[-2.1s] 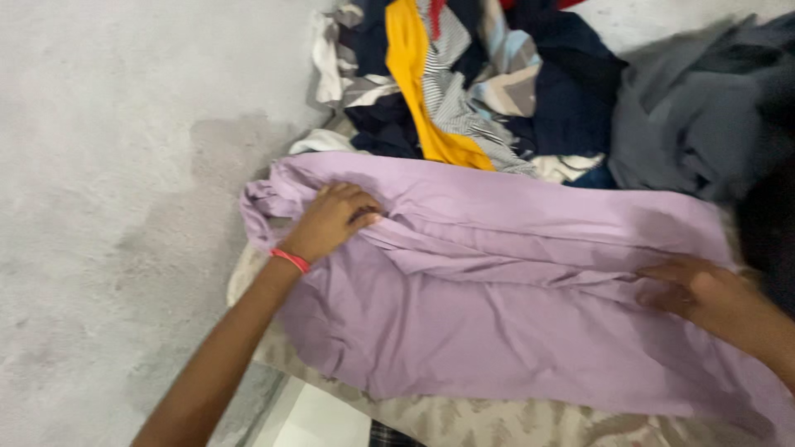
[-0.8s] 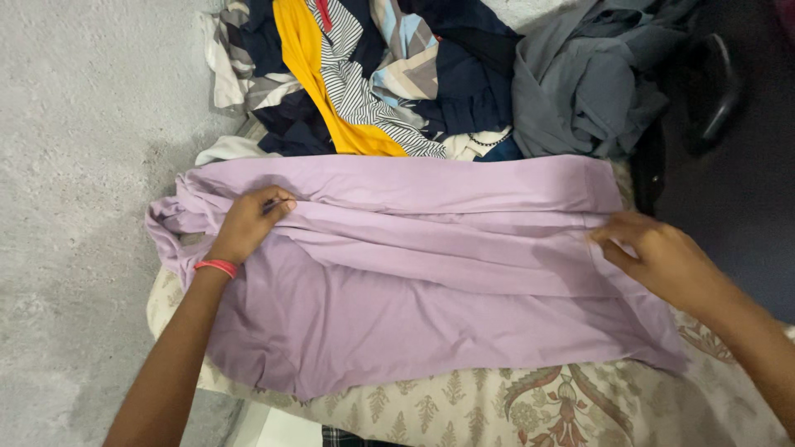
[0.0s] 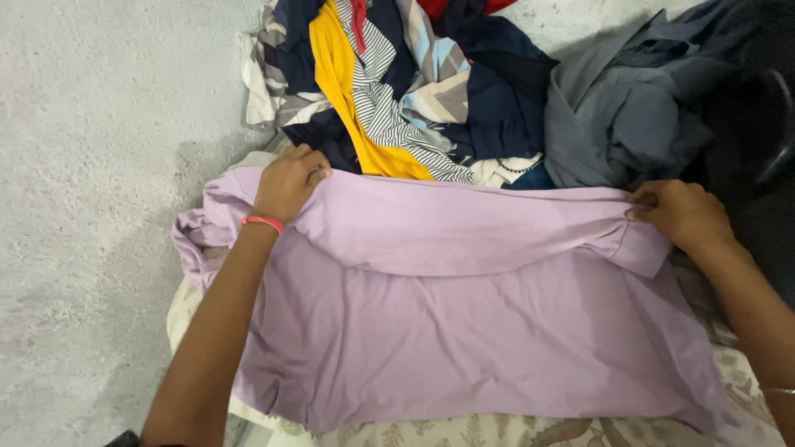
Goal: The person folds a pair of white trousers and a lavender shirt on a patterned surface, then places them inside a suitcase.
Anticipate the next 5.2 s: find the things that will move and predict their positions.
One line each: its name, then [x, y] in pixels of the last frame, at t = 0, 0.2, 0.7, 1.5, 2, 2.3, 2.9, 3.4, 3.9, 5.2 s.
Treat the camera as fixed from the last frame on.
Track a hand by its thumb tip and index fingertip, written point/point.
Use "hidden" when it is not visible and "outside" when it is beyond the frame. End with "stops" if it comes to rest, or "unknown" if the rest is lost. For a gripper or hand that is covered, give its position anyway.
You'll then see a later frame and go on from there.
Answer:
lavender long-sleeved shirt: [447, 296] [443, 297] [433, 293] [470, 296] [445, 296] [459, 293] [435, 266] [435, 268] [410, 243] [439, 256]
left hand: [330, 175]/[324, 169] [347, 189]/[343, 172] [397, 280]/[402, 239] [263, 269]/[236, 255] [192, 246]/[179, 241] [217, 210]/[208, 196] [450, 401]/[446, 358] [369, 360]/[374, 345] [374, 242]/[373, 237] [492, 341]/[511, 288]
right hand: [628, 220]/[637, 200] [628, 211]/[638, 192] [663, 254]/[650, 239] [332, 314]/[321, 292] [287, 342]/[277, 310] [290, 342]/[280, 313] [595, 363]/[591, 327] [695, 370]/[664, 347] [646, 247]/[646, 237] [707, 331]/[656, 288]

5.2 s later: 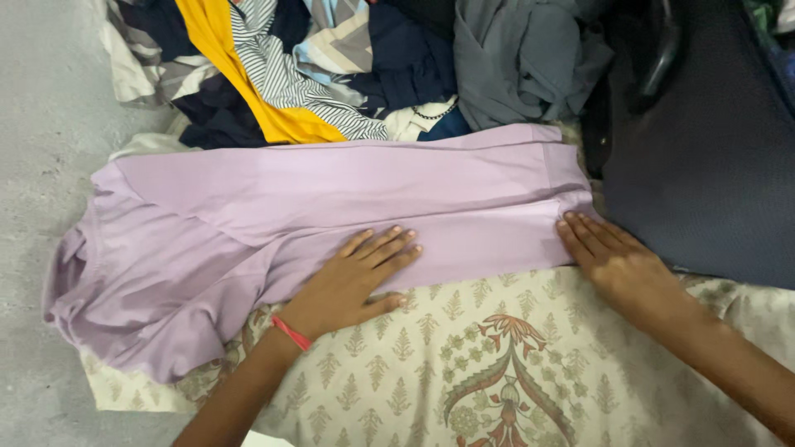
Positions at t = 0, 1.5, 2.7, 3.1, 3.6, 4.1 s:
lavender long-sleeved shirt: [342, 230] [300, 256] [320, 232] [309, 241] [300, 241] [291, 238]
left hand: [404, 305]/[416, 248] outside [104, 233]/[104, 228] [56, 284]/[79, 279] [52, 357]/[62, 330] [25, 348]/[15, 343]
right hand: [606, 251]/[558, 220] [169, 295]/[163, 269] [188, 279]/[177, 252] [211, 270]/[215, 252] [201, 268]/[202, 231] [175, 356]/[153, 313]

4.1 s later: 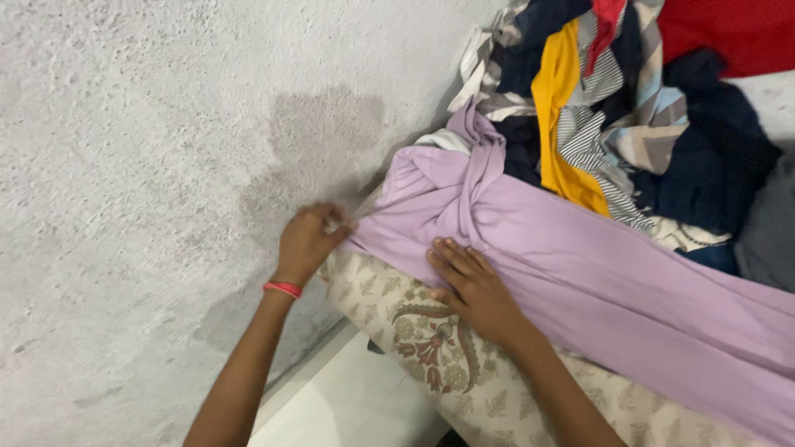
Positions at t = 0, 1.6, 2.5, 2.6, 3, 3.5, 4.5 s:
lavender long-sleeved shirt: [578, 273] [590, 288] [594, 288] [593, 290] [605, 290] stops
left hand: [352, 219]/[344, 212] [487, 221]/[480, 193] [449, 188]/[461, 179] [446, 181]/[459, 173] [433, 174]/[438, 168] [462, 233]/[462, 224] [493, 214]/[483, 213]
right hand: [430, 293]/[429, 253] outside [760, 288]/[778, 271] [757, 299]/[773, 286] outside outside/[792, 377] [553, 247]/[549, 234]

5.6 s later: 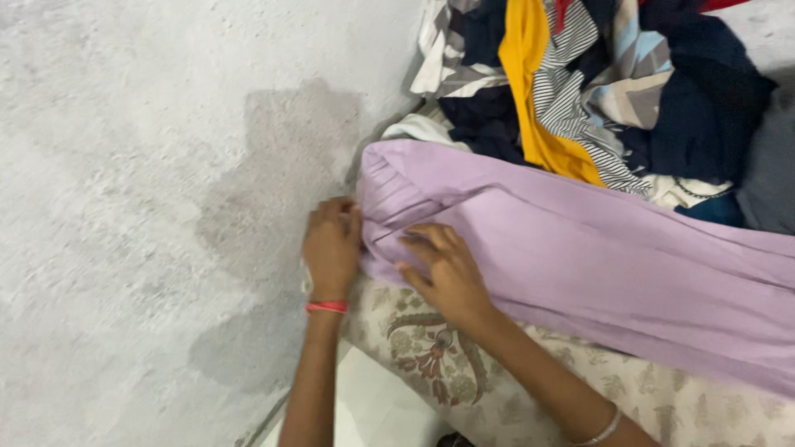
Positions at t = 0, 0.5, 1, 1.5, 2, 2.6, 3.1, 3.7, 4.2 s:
lavender long-sleeved shirt: [571, 255] [562, 258] [556, 258] [551, 259] [555, 251] [591, 265] [684, 286] [698, 299] [709, 309]
left hand: [361, 208]/[354, 205] [319, 238]/[333, 225] [334, 238]/[339, 217] [320, 245]/[327, 227] [358, 152]/[341, 154] [366, 131]/[364, 126] [664, 82]/[665, 71] outside outside
right hand: [404, 266]/[404, 238] [381, 274]/[363, 247] [405, 243]/[394, 223] [381, 278]/[379, 264] [327, 283]/[341, 227] [372, 239]/[363, 226] [661, 274]/[651, 247] outside outside

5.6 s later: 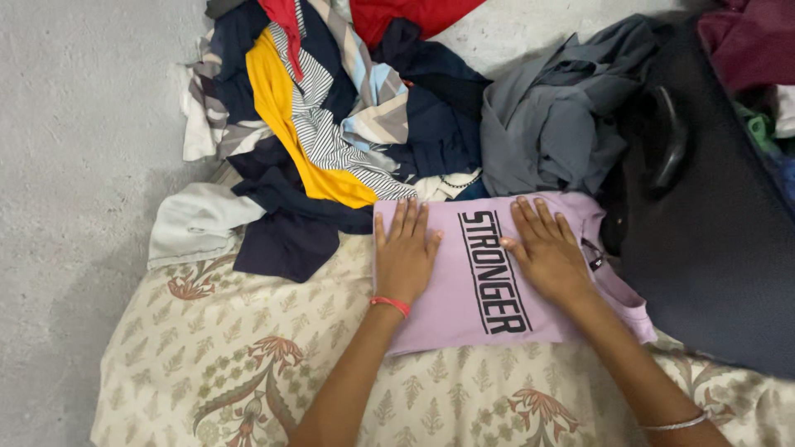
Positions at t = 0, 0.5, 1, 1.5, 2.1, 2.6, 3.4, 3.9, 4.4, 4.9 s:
lavender long-sleeved shirt: [497, 273] [500, 275] [488, 274] [498, 270] [512, 263] [505, 272] [484, 255] [495, 187] [492, 256] [492, 270]
left hand: [438, 234]/[422, 206] [441, 236]/[426, 207] [439, 236]/[423, 208] [460, 257]/[463, 242] [487, 301]/[486, 291] [490, 230]/[480, 215] [479, 156]/[475, 164] [409, 110]/[413, 118] [407, 292]/[407, 283] [408, 218]/[402, 210]
right hand: [498, 243]/[511, 205] [569, 192]/[565, 180] [549, 209]/[555, 191] [539, 270]/[548, 230] [522, 318]/[518, 334] [530, 298]/[498, 293] [561, 283]/[551, 269] [593, 117]/[583, 121] [586, 299]/[579, 297] [570, 260]/[574, 232]

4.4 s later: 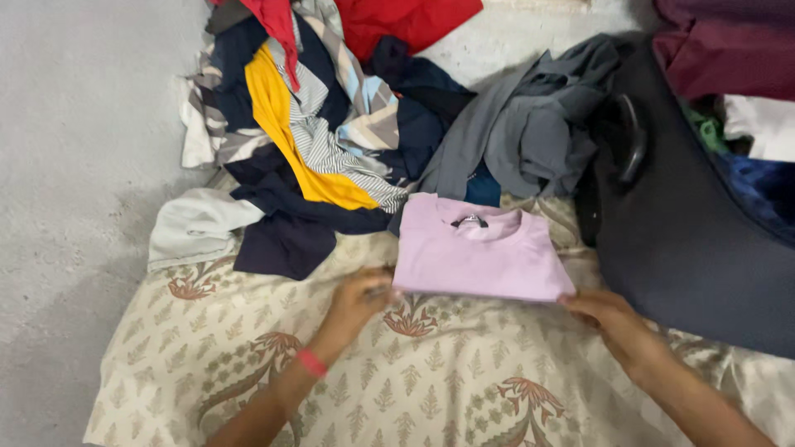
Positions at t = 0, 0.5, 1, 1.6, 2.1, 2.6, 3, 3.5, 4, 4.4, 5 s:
lavender long-sleeved shirt: [478, 255] [479, 268] [478, 273] [480, 276] [478, 271] [482, 273] [481, 274] [482, 275] [483, 276] [478, 267] [594, 162]
left hand: [398, 290]/[399, 282] [398, 219]/[393, 212] [403, 212]/[402, 208] [467, 274]/[450, 233] [467, 279]/[454, 243] [478, 280]/[465, 238] [479, 278]/[465, 238] [480, 279]/[466, 239] [405, 248]/[399, 236] [420, 255]/[415, 252] [510, 141]/[502, 131]
right hand: [567, 294]/[562, 293] [551, 256]/[555, 231] [531, 232]/[531, 223] [477, 278]/[496, 241] [420, 225]/[411, 210] [419, 230]/[413, 224] [414, 227]/[415, 217] [425, 221]/[423, 214] [559, 259]/[557, 243] [535, 265]/[528, 264] [712, 155]/[690, 151]

